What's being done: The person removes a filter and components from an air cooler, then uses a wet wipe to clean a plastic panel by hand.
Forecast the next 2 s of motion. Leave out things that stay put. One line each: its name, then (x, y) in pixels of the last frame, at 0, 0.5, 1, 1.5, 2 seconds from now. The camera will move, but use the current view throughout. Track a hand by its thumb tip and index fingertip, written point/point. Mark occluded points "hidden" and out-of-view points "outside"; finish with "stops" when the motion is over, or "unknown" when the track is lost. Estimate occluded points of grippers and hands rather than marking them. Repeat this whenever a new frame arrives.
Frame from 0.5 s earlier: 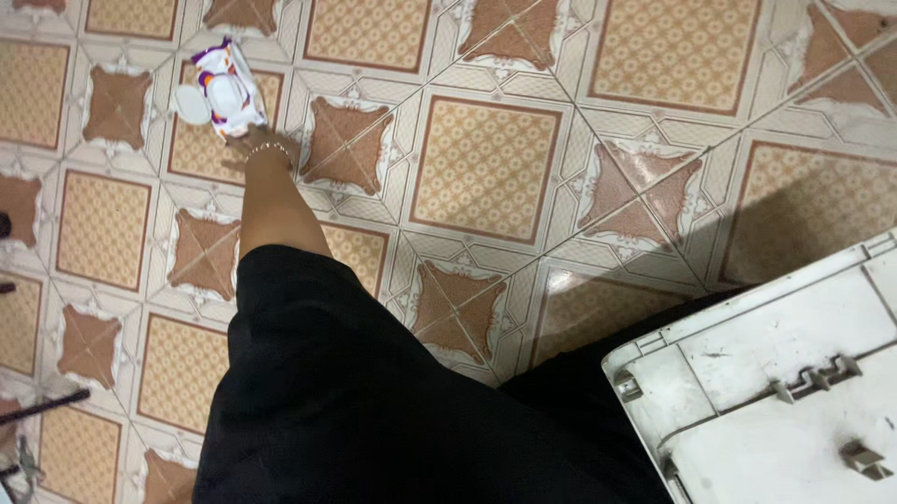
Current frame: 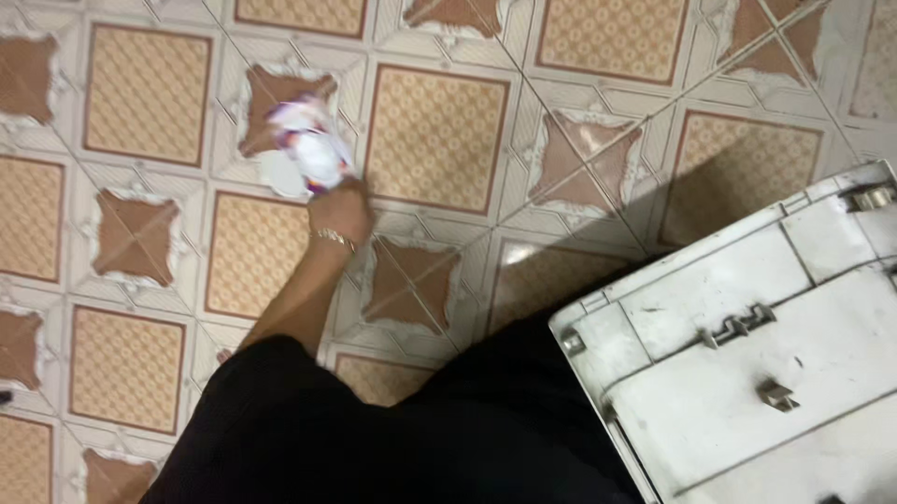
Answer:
white and purple wet wipe pack: (311, 146) (464, 242) (644, 492) outside outside
left hand: (367, 202)/(357, 192) (455, 231)/(454, 215) (558, 484)/(525, 453) outside outside

